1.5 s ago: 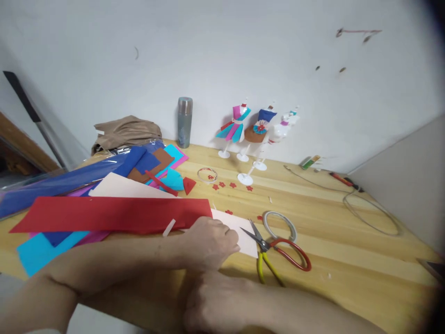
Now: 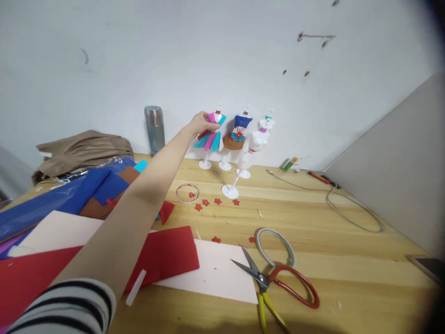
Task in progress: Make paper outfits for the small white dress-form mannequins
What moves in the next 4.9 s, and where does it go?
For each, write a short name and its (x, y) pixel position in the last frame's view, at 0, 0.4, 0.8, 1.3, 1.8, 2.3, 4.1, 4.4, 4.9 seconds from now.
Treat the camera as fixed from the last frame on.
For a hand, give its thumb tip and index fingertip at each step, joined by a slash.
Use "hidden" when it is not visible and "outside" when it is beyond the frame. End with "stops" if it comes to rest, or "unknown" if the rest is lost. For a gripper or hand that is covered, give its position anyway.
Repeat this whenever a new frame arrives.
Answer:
mannequin in pink and teal paper dress: (212, 135) (212, 135) (209, 132) (207, 171) (191, 208) (189, 276) (202, 277) (213, 289) (221, 288)
left hand: (218, 127)/(215, 120) (222, 133)/(219, 129) (220, 123)/(215, 124) (221, 160)/(214, 158) (202, 181)/(202, 189) (206, 250)/(197, 261) (210, 248)/(214, 251) unknown

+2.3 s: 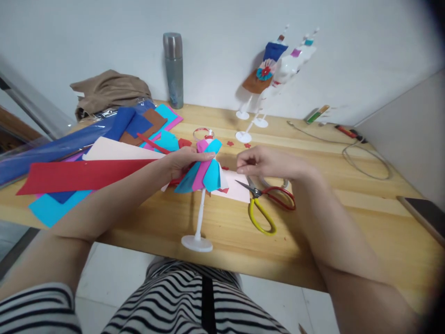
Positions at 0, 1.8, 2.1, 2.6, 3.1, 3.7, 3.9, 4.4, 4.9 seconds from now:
mannequin in pink and teal paper dress: (205, 171) (213, 180) (221, 188) (226, 188) (233, 176) (243, 74) (225, 57) (224, 74) (227, 72)
left hand: (219, 156)/(211, 165) (221, 157)/(224, 163) unknown
right hand: (238, 172)/(246, 178) (229, 141)/(222, 154) (227, 141)/(223, 154) (224, 149)/(227, 157) (238, 133)/(246, 145) outside outside (234, 31)/(232, 37) unknown

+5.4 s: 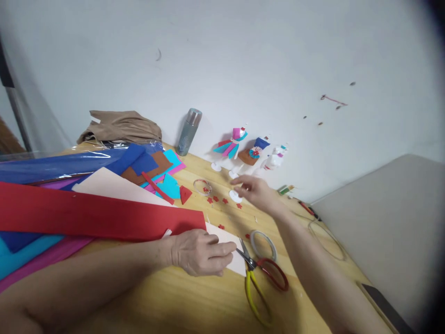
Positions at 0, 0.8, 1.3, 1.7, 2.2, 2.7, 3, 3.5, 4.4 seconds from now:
bare white mannequin with magenta neck: (271, 161) (271, 161) (271, 161) (271, 161) (276, 165) (289, 177) (287, 177) (287, 178) (290, 182)
tiny pale pink paper strip: (167, 234) (164, 243) (199, 261) (199, 261) (199, 261) (199, 261) (199, 261) (199, 261) hidden
left hand: (225, 277)/(227, 262) outside outside/(212, 327) outside/(215, 306) outside/(213, 303) outside/(211, 301) outside/(211, 300) (195, 234)/(188, 229) (171, 220)/(171, 227)
right hand: (235, 186)/(232, 185) (172, 243)/(165, 242) (206, 247)/(207, 254) (248, 189)/(251, 191) (246, 188)/(246, 191) (255, 198)/(254, 202) (257, 199)/(254, 201) (253, 204)/(254, 211) (192, 306)/(196, 301)

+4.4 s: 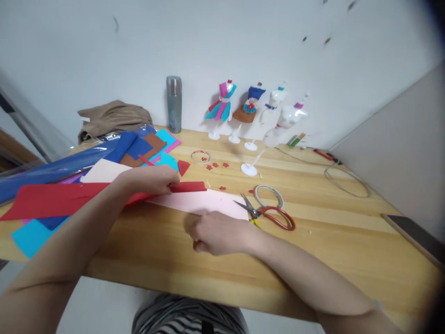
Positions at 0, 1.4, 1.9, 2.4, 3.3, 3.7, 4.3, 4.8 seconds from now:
long red paper strip: (94, 196) (75, 180) stops
small red paper piece: (184, 167) (184, 167) (184, 167) (184, 167) (180, 164) (184, 165) (182, 175) (196, 175)
small teal paper piece: (169, 161) (171, 168) (167, 165) (178, 167) (175, 202) stops
left hand: (164, 188)/(166, 194) (170, 174)/(164, 171) (157, 143)/(158, 145) (172, 162)/(175, 155) (174, 180)/(162, 182) (171, 170)/(175, 163) (184, 179)/(187, 172) (194, 177)/(193, 177)
right hand: (196, 250)/(200, 247) (195, 241)/(199, 245) (193, 240)/(198, 244) (191, 237)/(197, 244) (190, 174)/(180, 165) (189, 165)/(183, 160) (192, 178)/(196, 180) (194, 181)/(195, 167)

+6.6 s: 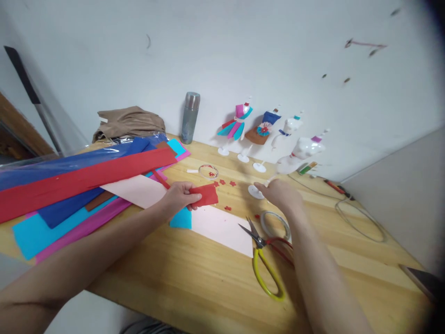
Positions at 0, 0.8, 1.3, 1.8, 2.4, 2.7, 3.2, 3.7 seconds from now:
bare white mannequin with magenta neck: (299, 152) (248, 152) (213, 141) stops
small red paper piece: (204, 196) (186, 167) (192, 177) (206, 198) (221, 219) (220, 219) (221, 233) (223, 248)
left hand: (204, 197)/(200, 199) (186, 170)/(181, 173) (192, 178)/(188, 181) (202, 200)/(198, 202) (220, 222)/(214, 224) (218, 216)/(207, 227) (220, 237)/(211, 239) (216, 247)/(206, 247)
right hand: (254, 183)/(270, 193) (215, 180)/(218, 191) (201, 176)/(200, 180) (222, 187)/(211, 195) (222, 216)/(222, 225) (223, 213)/(221, 223) (256, 202)/(256, 206) (275, 253)/(270, 248)

